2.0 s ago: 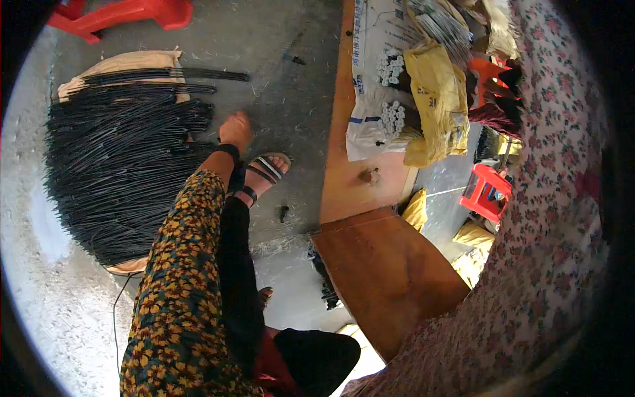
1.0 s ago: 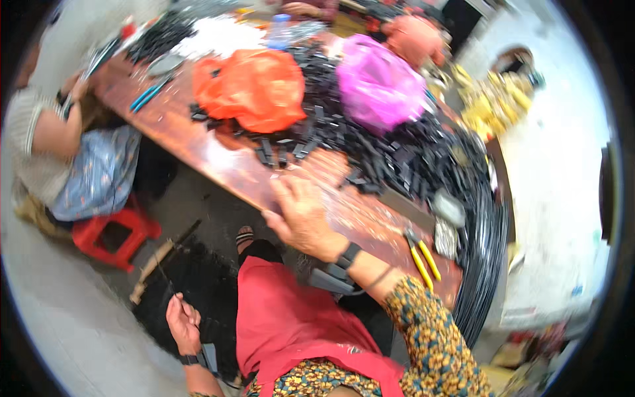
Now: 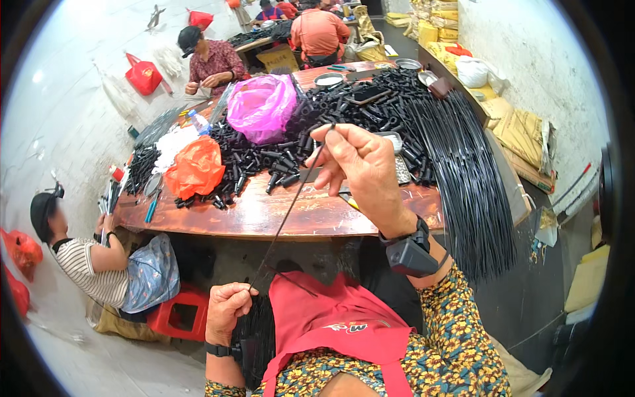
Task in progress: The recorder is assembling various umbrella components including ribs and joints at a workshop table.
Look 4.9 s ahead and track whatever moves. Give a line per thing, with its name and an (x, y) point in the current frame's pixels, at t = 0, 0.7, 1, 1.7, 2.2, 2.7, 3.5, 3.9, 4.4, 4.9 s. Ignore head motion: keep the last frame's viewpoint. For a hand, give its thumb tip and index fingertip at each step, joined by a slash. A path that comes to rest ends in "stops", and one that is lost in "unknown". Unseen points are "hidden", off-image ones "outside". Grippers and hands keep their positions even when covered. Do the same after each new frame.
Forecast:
thin black umbrella rib: (291, 208) (390, 130) (465, 119) hidden hidden hidden hidden hidden hidden hidden
left hand: (245, 292)/(252, 292) (390, 61)/(398, 63) (419, 51)/(427, 61) (419, 178)/(419, 182) (447, 185)/(434, 179) (462, 193)/(447, 181) (396, 185)/(402, 189) (223, 211)/(231, 210) (186, 185)/(166, 182) (183, 165)/(175, 164)
right hand: (328, 137)/(313, 134) (396, 132)/(383, 135) (451, 73)/(444, 81) (484, 208)/(483, 210) (505, 262)/(520, 254) (509, 250)/(517, 250) (470, 262)/(461, 264) (324, 268)/(321, 281) (248, 218)/(246, 216) (242, 219)/(238, 218)

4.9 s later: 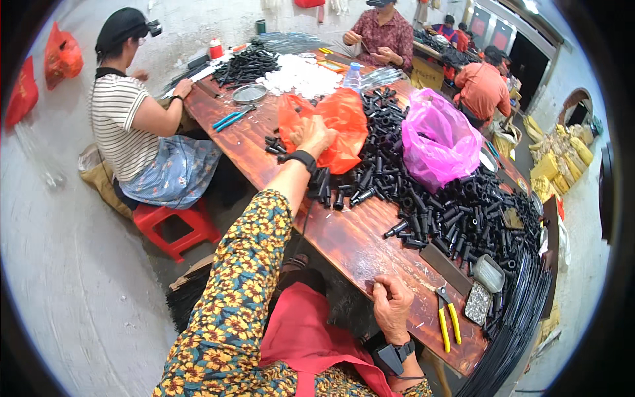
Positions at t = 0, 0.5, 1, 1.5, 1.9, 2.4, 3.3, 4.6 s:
orange plastic bag: (329, 127) (328, 80) (313, 106) stops
pink plastic bag of small black parts: (439, 140) (439, 140) (443, 147) (449, 159) (426, 153) (441, 143) (441, 148) (435, 151)
handful of small black plastic parts: hidden hidden hidden hidden hidden hidden (445, 156) (395, 126)
left hand: (335, 134)/(322, 121) (329, 77)/(333, 68) (453, 138)/(455, 132) (470, 160)/(466, 157) (420, 143)/(422, 142) (436, 142)/(438, 144) (446, 169)/(444, 148) (406, 109)/(404, 111)
right hand: (380, 285)/(377, 281) (393, 281)/(390, 278) (412, 275)/(412, 272) (418, 276)/(418, 274) (417, 252)/(414, 242) (422, 224)/(420, 212) (428, 276)/(431, 267) (415, 278)/(416, 271)

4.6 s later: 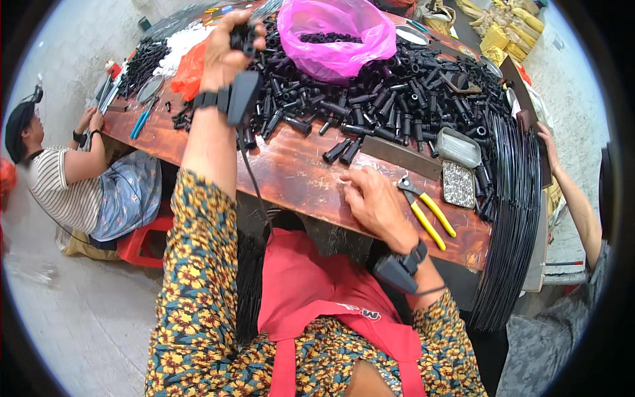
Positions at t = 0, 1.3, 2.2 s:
handful of small black plastic parts: (244, 38) (252, 138) (271, 142)
left hand: (245, 14)/(249, 17) (271, 137)/(264, 131) (282, 143)/(278, 135)
right hand: (351, 189)/(348, 180) (274, 175)/(276, 154) (304, 162)/(301, 145)

